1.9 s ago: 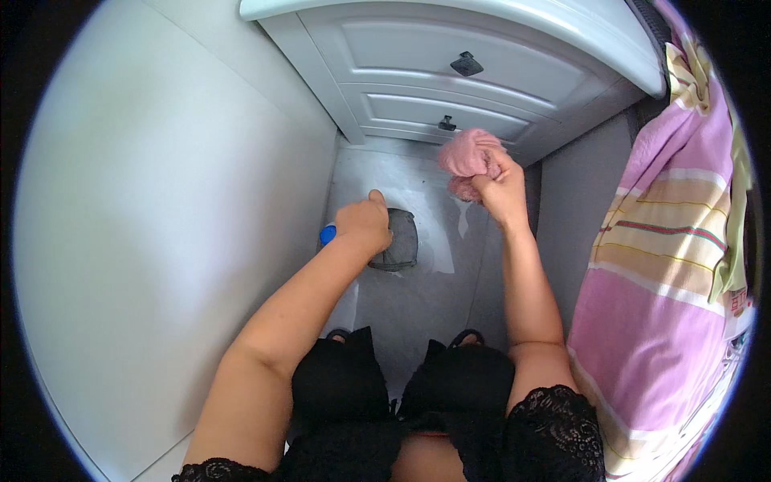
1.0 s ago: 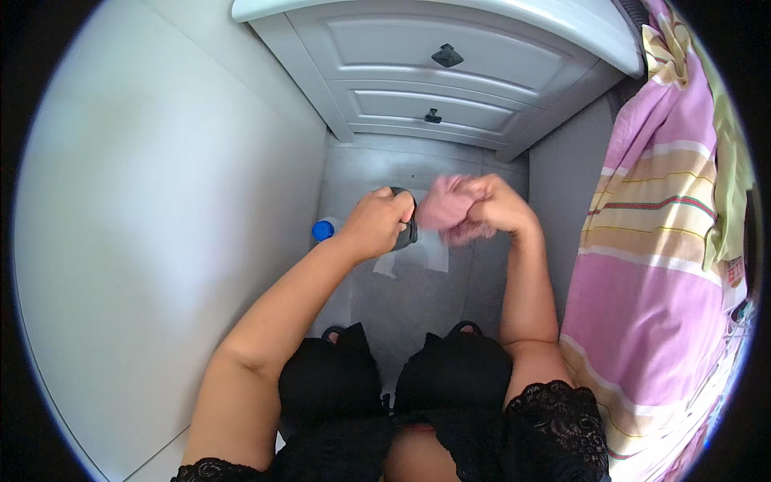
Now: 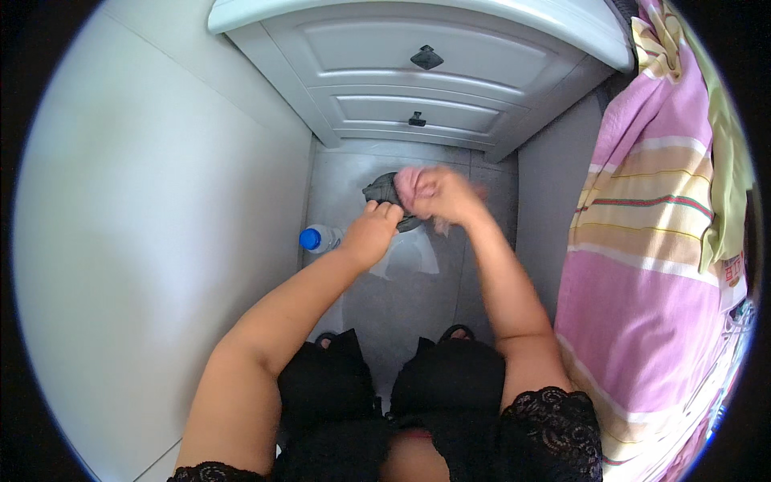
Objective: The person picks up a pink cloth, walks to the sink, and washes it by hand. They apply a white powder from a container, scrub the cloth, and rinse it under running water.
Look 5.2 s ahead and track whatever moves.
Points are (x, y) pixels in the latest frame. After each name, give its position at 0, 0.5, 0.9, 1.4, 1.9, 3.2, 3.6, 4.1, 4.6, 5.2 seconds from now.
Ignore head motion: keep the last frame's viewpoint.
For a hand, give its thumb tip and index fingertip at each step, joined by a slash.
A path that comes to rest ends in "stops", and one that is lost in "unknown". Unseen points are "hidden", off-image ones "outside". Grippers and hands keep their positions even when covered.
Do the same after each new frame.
pink cloth: (414, 189) (431, 225) (453, 186) (459, 156) (391, 165) (439, 202) (439, 174) (427, 187) (477, 144) (540, 126)
dark gray fabric pouch: (390, 199) (383, 218) (422, 217) (395, 188) (349, 170) (372, 165) (382, 299) (364, 297) (363, 322) (363, 322)
left hand: (397, 232)/(394, 220) (379, 241)/(366, 233) (396, 245)/(393, 243) (385, 202)/(359, 203) (344, 177)/(339, 181) (353, 180)/(344, 186) (373, 308)/(357, 298) (363, 345)/(367, 335) (367, 183)/(352, 183) (369, 195)/(358, 196)
right hand: (419, 204)/(420, 193) (431, 194)/(431, 198) (443, 172)/(444, 177) (456, 145)/(456, 152) (390, 180)/(402, 171) (453, 180)/(453, 184) (454, 158)/(454, 162) (433, 166)/(434, 172) (518, 135)/(508, 132) (536, 123)/(547, 121)

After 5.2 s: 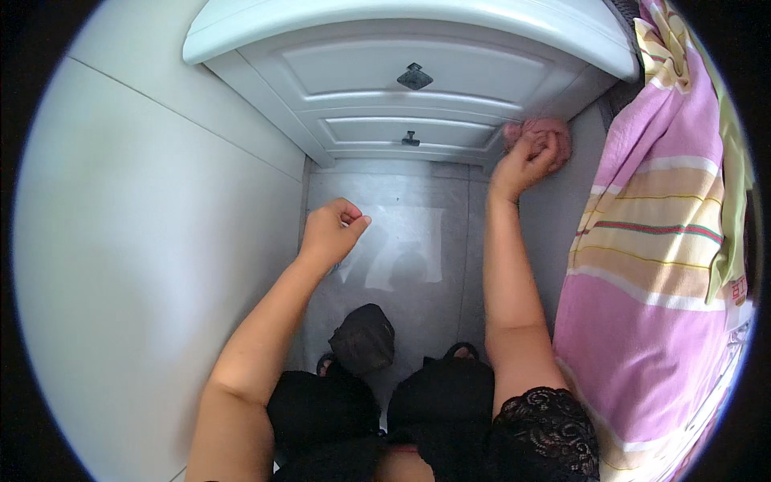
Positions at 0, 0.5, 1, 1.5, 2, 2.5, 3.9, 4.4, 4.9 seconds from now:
pink cloth: (540, 139) (395, 160) (307, 182) (305, 123) (341, 169) (385, 301) hidden hidden hidden
left hand: (365, 219)/(354, 219) (360, 226)/(352, 231) (287, 178)/(310, 160) (313, 116)/(313, 112) (340, 158)/(338, 155) (372, 307)/(391, 266) unknown
right hand: (535, 136)/(547, 133) (406, 148)/(417, 147) (315, 200)/(310, 183) (387, 182)/(383, 152) (407, 193)/(414, 158) (414, 335)/(443, 283) unknown

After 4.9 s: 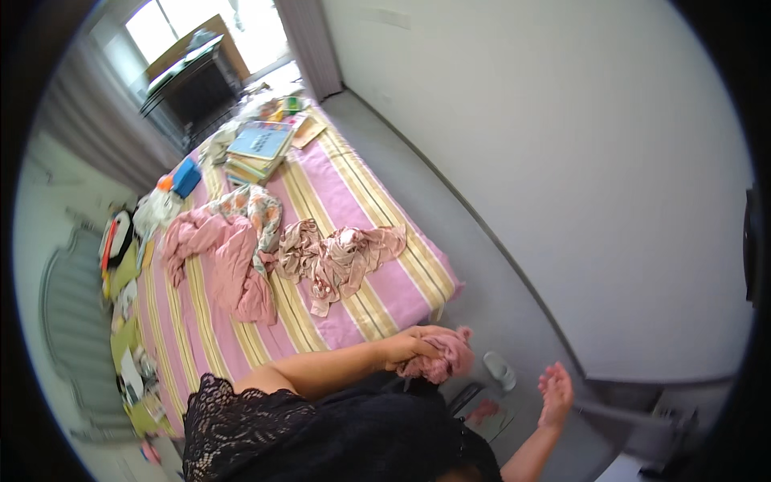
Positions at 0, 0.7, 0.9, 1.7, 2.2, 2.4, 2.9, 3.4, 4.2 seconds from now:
pink cloth: (441, 355) (491, 162) (474, 112) (343, 57) (314, 30) (301, 31) (284, 31) (246, 48) (172, 102)
left hand: (439, 357)/(456, 339) (492, 158)/(496, 150) (473, 110)/(477, 105) (342, 56)/(342, 57) (314, 30)/(314, 30) (300, 31)/(301, 31) (284, 32)/(285, 33) (244, 51)/(242, 52) (166, 104)/(169, 113)
right hand: (552, 378)/(557, 365) (551, 193)/(545, 185) (518, 157)/(511, 155) (361, 49)/(356, 52) (329, 24)/(328, 25) (311, 25)/(310, 25) (287, 28)/(283, 29) (252, 46)/(238, 49) (172, 100)/(168, 106)

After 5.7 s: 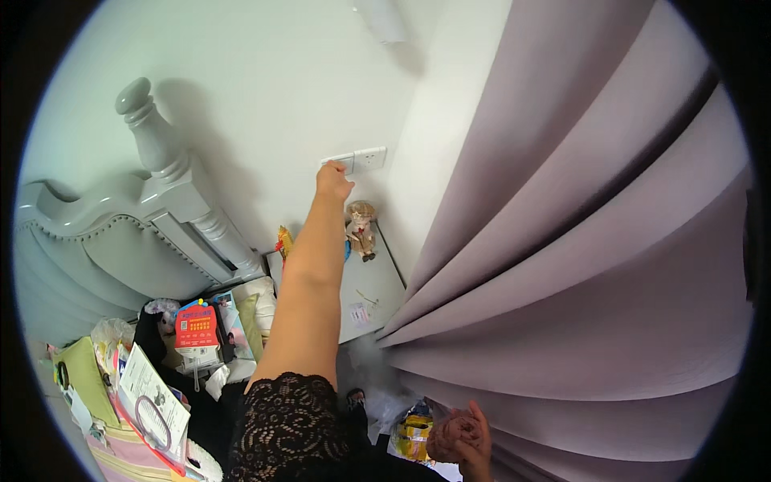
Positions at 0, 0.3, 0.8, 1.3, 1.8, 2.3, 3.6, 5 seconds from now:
pink cloth: (454, 436) (466, 457) outside outside outside outside (647, 481) hidden
left hand: (336, 163)/(336, 163) (373, 261)/(378, 262) outside outside outside outside (650, 478)/(646, 481) unknown
right hand: (458, 442)/(472, 406) (466, 464)/(478, 424) outside outside outside unknown

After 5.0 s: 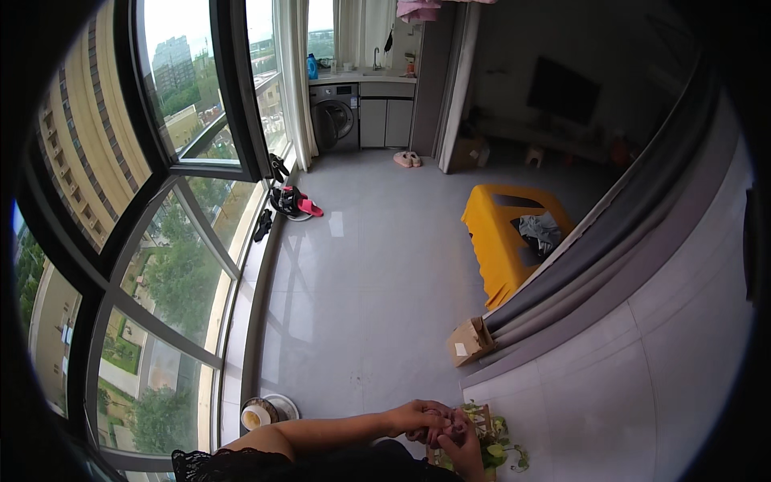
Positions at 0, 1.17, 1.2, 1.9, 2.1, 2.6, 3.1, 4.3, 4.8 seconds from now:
pink cloth: (447, 431) (349, 111) (350, 109) (353, 82) (361, 74) (371, 70) (374, 75) stops
left hand: (443, 421)/(450, 419) (345, 108)/(350, 112) (346, 106)/(351, 109) (351, 80)/(353, 82) (358, 72)/(361, 74) (367, 68)/(371, 70) (371, 72)/(374, 74) stops
right hand: (443, 435)/(454, 413) (407, 142)/(414, 145) (406, 140)/(413, 144) (373, 82)/(374, 82) (382, 75)/(384, 76) (375, 65)/(379, 68) (374, 73)/(375, 78) stops

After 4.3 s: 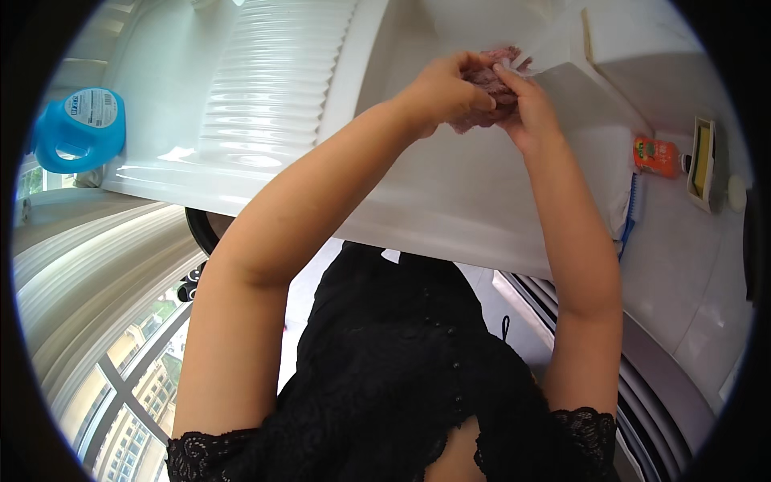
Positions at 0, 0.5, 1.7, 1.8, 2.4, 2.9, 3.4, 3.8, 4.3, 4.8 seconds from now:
pink cloth: (492, 87) (489, 89) (480, 130) (477, 129) (477, 94) (497, 95) (487, 74) (494, 70) (489, 39) (517, 22)
left hand: (488, 97)/(484, 69) (480, 66)/(489, 76) (470, 67)/(488, 80) (471, 68)/(484, 79) (486, 51)/(487, 51) (492, 30)/(491, 10) (462, 20)/(443, 3) (473, 37)/(479, 54) outside outside
right hand: (501, 64)/(491, 62) (510, 63)/(501, 60) (493, 72)/(490, 86) (490, 70)/(487, 83) (493, 67)/(478, 74) (525, 96)/(525, 88) (536, 50)/(516, 39) (542, 24)/(511, 24) (532, 73)/(529, 75) (507, 71)/(514, 60)

